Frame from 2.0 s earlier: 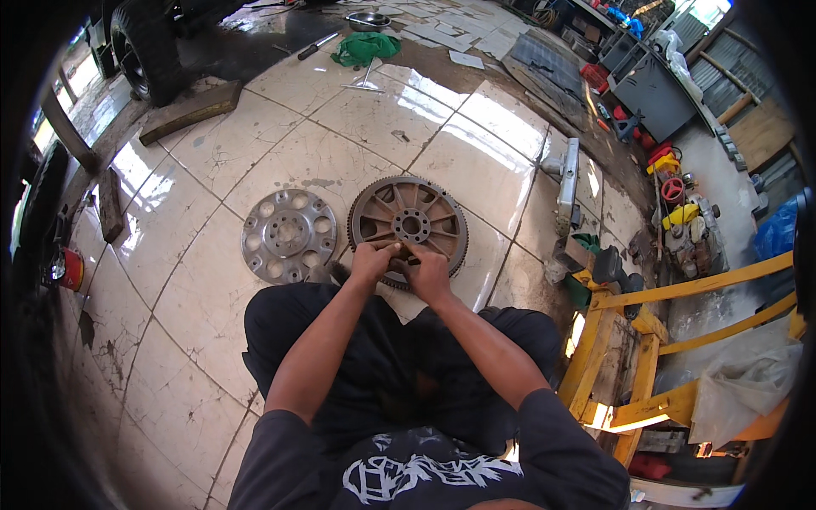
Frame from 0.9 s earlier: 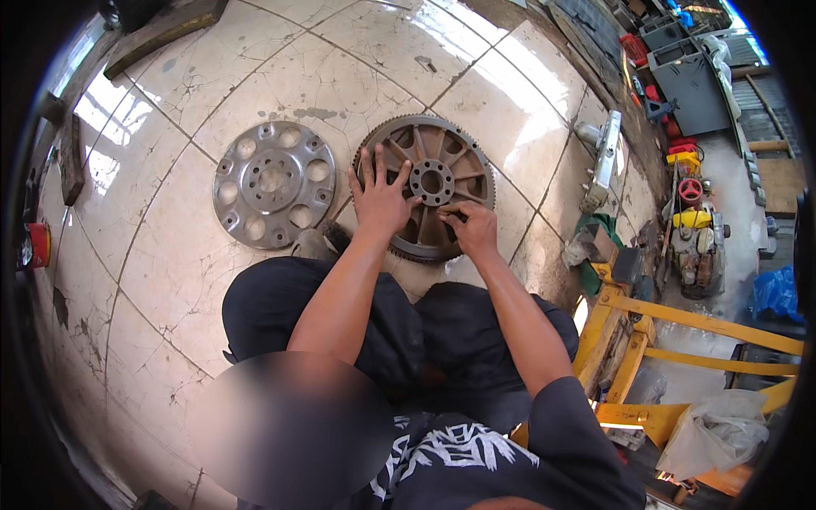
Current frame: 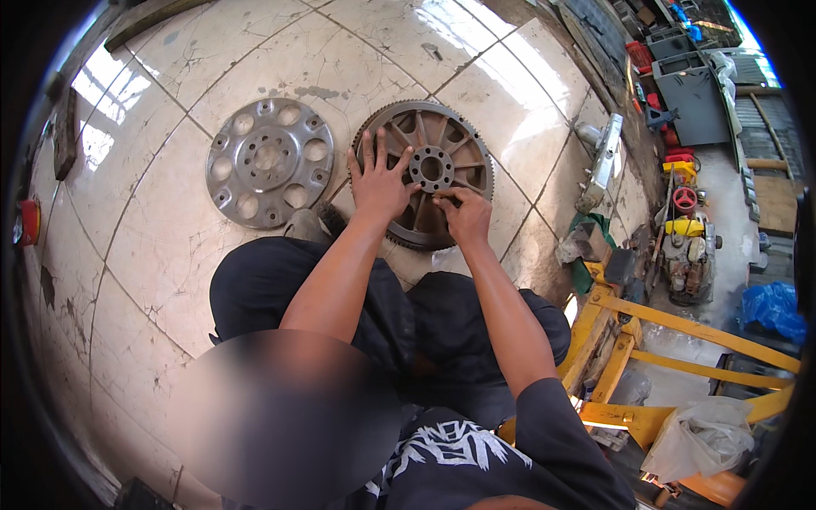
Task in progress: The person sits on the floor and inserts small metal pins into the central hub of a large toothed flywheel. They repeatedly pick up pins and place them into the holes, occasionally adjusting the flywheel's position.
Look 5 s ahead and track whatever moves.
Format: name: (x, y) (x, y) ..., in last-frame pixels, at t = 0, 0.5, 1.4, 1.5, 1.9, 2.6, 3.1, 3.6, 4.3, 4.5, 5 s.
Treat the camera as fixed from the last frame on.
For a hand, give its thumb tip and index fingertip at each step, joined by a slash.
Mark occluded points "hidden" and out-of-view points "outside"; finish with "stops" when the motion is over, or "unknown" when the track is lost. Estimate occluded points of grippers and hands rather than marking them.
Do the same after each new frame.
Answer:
small piece of brown sandpaper: (435, 198) (443, 219) (439, 215) (440, 218) (436, 203) (440, 201) (443, 215) (443, 198) (444, 202) (440, 200) (443, 213)
right hand: (439, 204)/(440, 196) (443, 217)/(448, 209) (441, 217)/(444, 210) (442, 217)/(445, 211) (438, 206)/(445, 204) (442, 206)/(452, 208) (441, 212)/(452, 216) (443, 201)/(454, 203) (442, 209)/(453, 213) (441, 203)/(452, 205) (442, 210)/(452, 215)

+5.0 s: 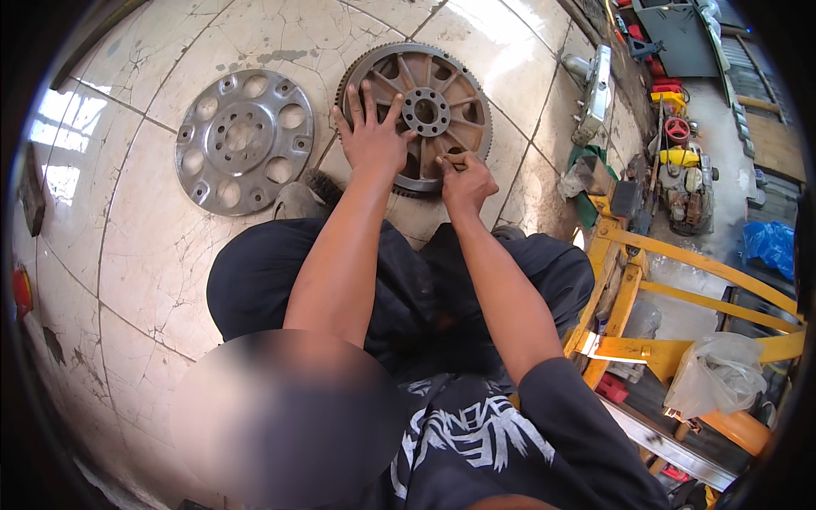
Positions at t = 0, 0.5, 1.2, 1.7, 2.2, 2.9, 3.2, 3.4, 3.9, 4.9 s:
small piece of brown sandpaper: (440, 158) (443, 146) (441, 155) (442, 140) (437, 140) (439, 149) (437, 149) (435, 138) (437, 150) (433, 140)
right hand: (438, 155)/(450, 159) (440, 148)/(452, 150) (438, 151)/(450, 153) (440, 149)/(452, 151) (439, 144)/(452, 146) (438, 153)/(452, 157) (435, 150)/(446, 152) (436, 140)/(449, 140) (435, 151)/(445, 151) (435, 146)/(445, 148)

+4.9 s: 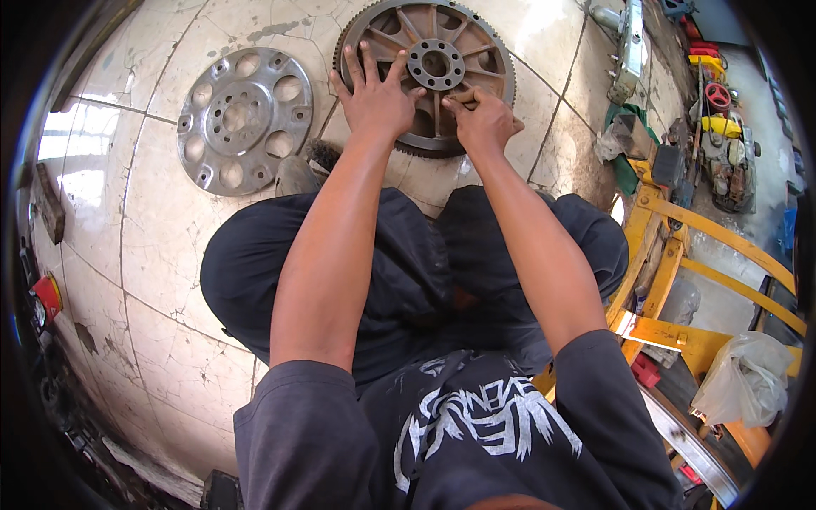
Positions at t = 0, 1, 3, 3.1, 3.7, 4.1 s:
small piece of brown sandpaper: (446, 99) (447, 103) (439, 112) (436, 107) (436, 119) (435, 106)
right hand: (448, 106)/(460, 108) (448, 107)/(460, 110) (444, 118)/(443, 109) (441, 113)/(440, 105) (442, 124)/(439, 114) (442, 111)/(441, 101)

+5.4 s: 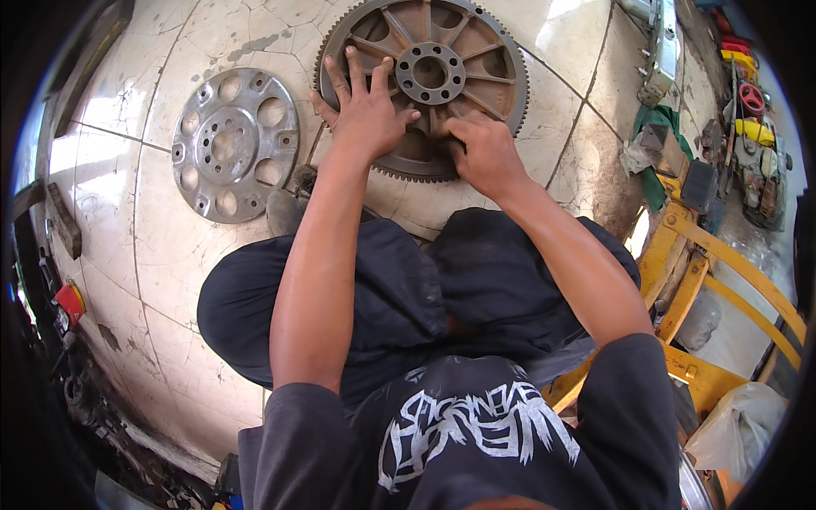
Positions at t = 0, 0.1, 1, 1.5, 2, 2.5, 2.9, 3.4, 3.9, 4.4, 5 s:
large rusty toothed flywheel: (426, 80) (426, 80) (426, 80) (426, 80) (426, 80) (426, 80) (426, 80) (440, 77) (446, 76) (446, 78) (421, 76)
small piece of brown sandpaper: (445, 134) (436, 114) (437, 113) (441, 139) (461, 73) (429, 65) (415, 71) (427, 95) (431, 111) hidden hidden
left hand: (415, 111)/(383, 58) (413, 109)/(382, 55) (414, 110)/(384, 58) (414, 110)/(383, 61) (408, 76)/(378, 52) (419, 70)/(415, 64) (418, 79)/(408, 63) (425, 105)/(427, 83) (425, 114)/(426, 100) (430, 127)/(436, 115) (422, 146)/(433, 143)
right hand: (451, 139)/(445, 128) (449, 131)/(445, 119) (445, 128)/(446, 116) (447, 142)/(446, 132) (461, 85)/(467, 73) (442, 77)/(445, 58) (432, 86)/(430, 61) (568, 19)/(561, 4) (534, 14)/(529, 0) (522, 13)/(515, 3) (508, 18)/(495, 11)

